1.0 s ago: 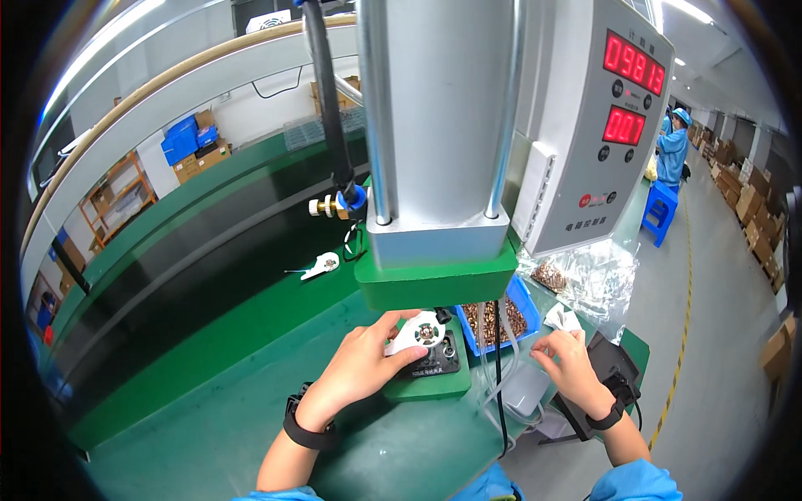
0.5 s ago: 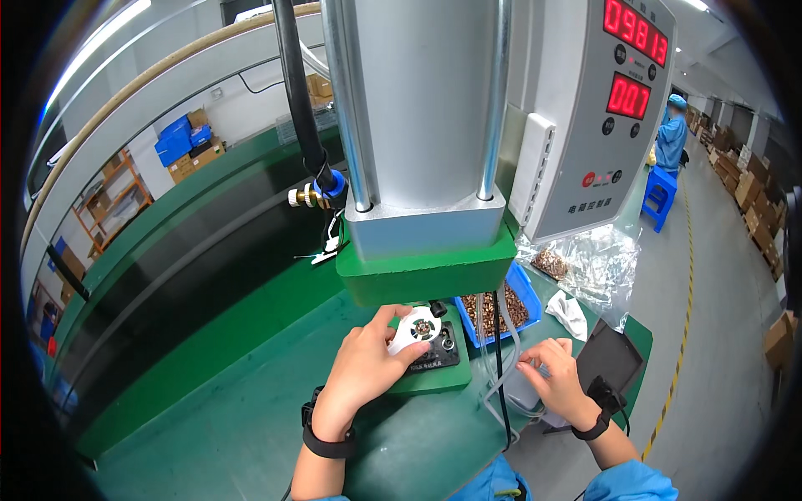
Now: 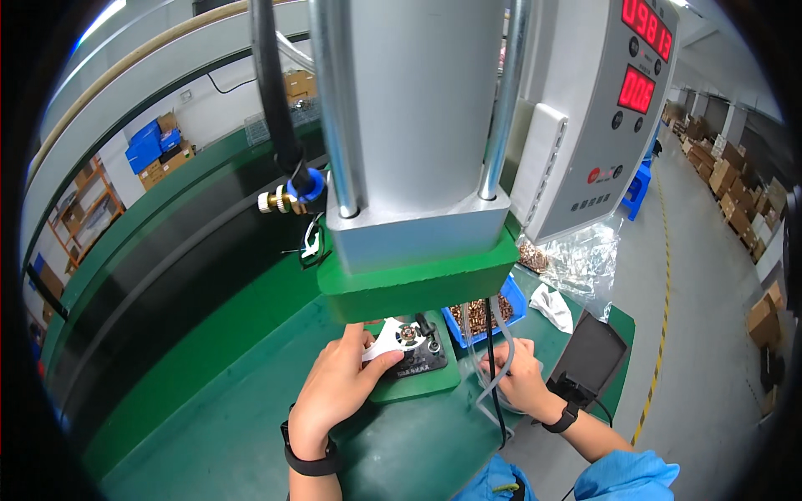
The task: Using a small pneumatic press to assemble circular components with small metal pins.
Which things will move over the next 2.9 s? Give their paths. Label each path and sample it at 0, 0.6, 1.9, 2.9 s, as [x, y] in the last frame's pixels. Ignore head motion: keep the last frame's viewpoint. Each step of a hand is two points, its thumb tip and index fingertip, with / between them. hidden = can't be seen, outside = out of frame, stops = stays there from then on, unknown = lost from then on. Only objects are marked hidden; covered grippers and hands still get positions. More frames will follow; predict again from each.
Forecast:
left hand: [398, 355]/[378, 324] [402, 355]/[383, 321] [398, 355]/[381, 323] [379, 339]/[376, 325]
right hand: [485, 366]/[490, 362] [503, 336]/[503, 326] [492, 341]/[493, 307] [549, 309]/[546, 305]

